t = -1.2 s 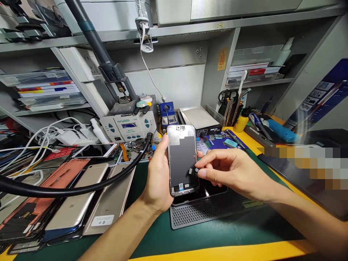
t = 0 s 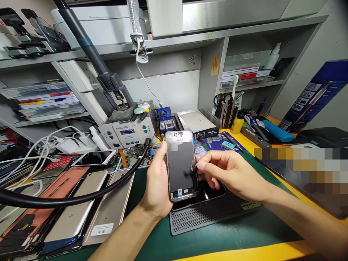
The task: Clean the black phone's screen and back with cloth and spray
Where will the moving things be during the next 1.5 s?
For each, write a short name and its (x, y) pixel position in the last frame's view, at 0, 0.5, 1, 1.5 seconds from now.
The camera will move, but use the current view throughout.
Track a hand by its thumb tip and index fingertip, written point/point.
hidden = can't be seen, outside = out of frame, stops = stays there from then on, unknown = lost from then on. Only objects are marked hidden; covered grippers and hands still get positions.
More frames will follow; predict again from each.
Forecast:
black phone screen assembly: (181, 165) (181, 166) (181, 153) (200, 149)
left hand: (169, 141)/(190, 144) (170, 142)/(190, 144) (176, 140)/(181, 139) (175, 145)/(178, 146)
right hand: (198, 164)/(201, 175) (199, 164)/(203, 171) (194, 183)/(201, 171) (225, 151)/(189, 159)

